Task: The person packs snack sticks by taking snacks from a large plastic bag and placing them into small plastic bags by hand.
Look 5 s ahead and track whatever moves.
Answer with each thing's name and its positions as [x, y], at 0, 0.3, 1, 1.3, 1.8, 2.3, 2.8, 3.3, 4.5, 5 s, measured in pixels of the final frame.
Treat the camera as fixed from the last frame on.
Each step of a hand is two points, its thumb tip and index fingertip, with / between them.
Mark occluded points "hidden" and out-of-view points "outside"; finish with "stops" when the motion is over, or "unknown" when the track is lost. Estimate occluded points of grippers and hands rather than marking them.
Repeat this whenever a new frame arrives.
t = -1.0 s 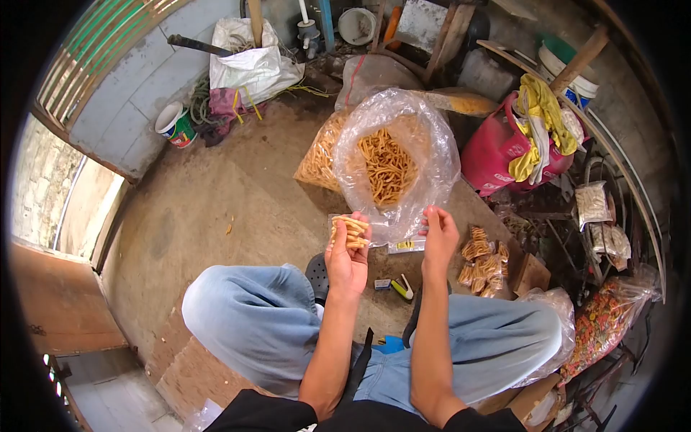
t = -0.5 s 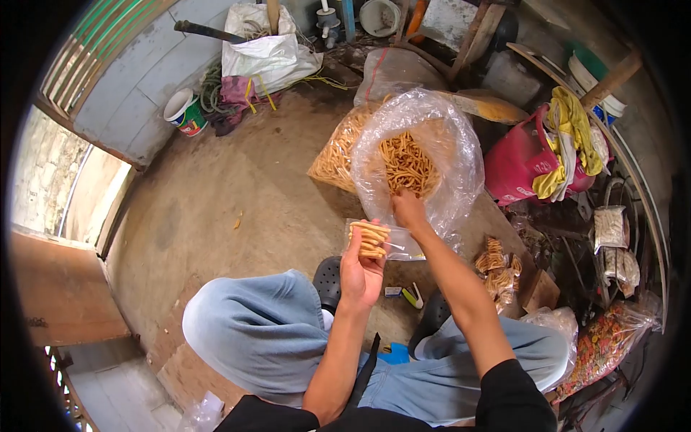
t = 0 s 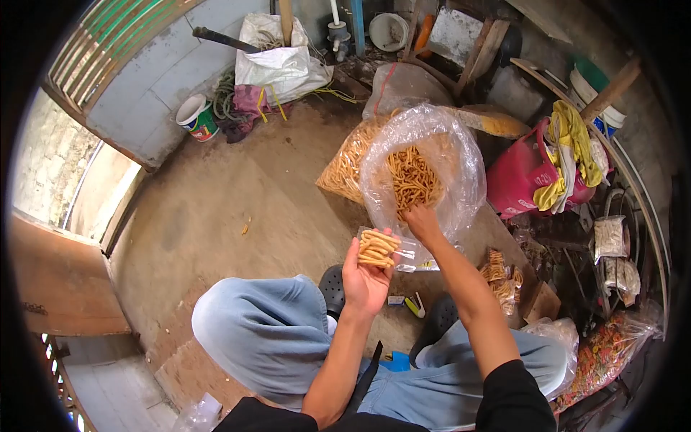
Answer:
small clear bag of snack sticks: [379, 248] [378, 248] [391, 254] [385, 256] [400, 259] [404, 259] [395, 259] [376, 251] [384, 244] [389, 252]
pale yellow snack stick: hidden hidden [445, 264] [450, 262] [415, 267] hidden hidden hidden hidden hidden
curved yellow snack stick: hidden hidden hidden hidden hidden hidden hidden hidden [416, 184] [455, 248]
left hand: [355, 240]/[376, 231] [352, 239]/[375, 230] [364, 246]/[388, 233] [359, 248]/[382, 235] [372, 250]/[396, 236] [396, 255]/[409, 241] [388, 251]/[395, 235] [373, 245]/[378, 232] [365, 236]/[381, 227] [367, 244]/[386, 235]
right hand: [409, 218]/[409, 217] [413, 210]/[411, 208] [470, 275]/[463, 272] [471, 276]/[466, 272] [434, 277]/[436, 269] [421, 276]/[425, 270] [441, 275]/[419, 267] [435, 210]/[436, 209] [417, 193]/[415, 181] [464, 247]/[464, 240]

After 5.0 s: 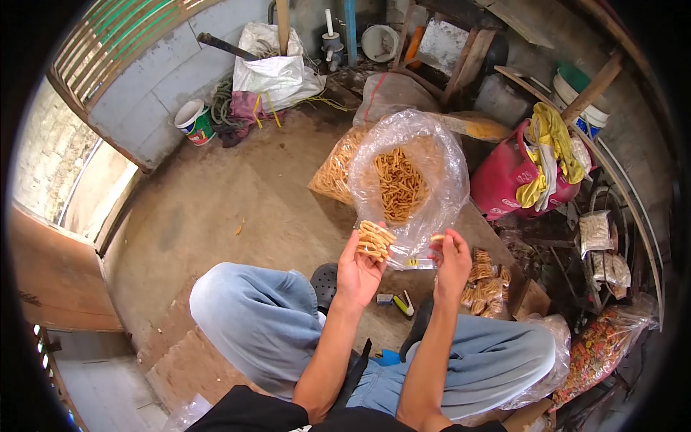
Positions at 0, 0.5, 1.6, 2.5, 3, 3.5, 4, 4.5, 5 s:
small clear bag of snack sticks: [375, 241] [375, 242] [378, 245] [392, 249] [399, 252] [395, 248] [401, 255] [405, 263] [404, 270]
curved yellow snack stick: [438, 239] [431, 256] [408, 253] [406, 243] hidden hidden hidden hidden hidden
left hand: [354, 232]/[372, 225] [355, 234]/[373, 225] [369, 238]/[379, 228] [388, 244]/[394, 236] [398, 253]/[404, 239] [387, 248]/[393, 232] [393, 254]/[402, 240] [395, 252]/[405, 249] [398, 256]/[401, 250]
right hand: [446, 237]/[446, 231] [438, 254]/[438, 240] [411, 270]/[414, 249] [416, 260]/[440, 245] [424, 256]/[453, 239] [416, 260]/[436, 237] [419, 258]/[423, 247] [428, 256]/[430, 250] [436, 254]/[431, 246]

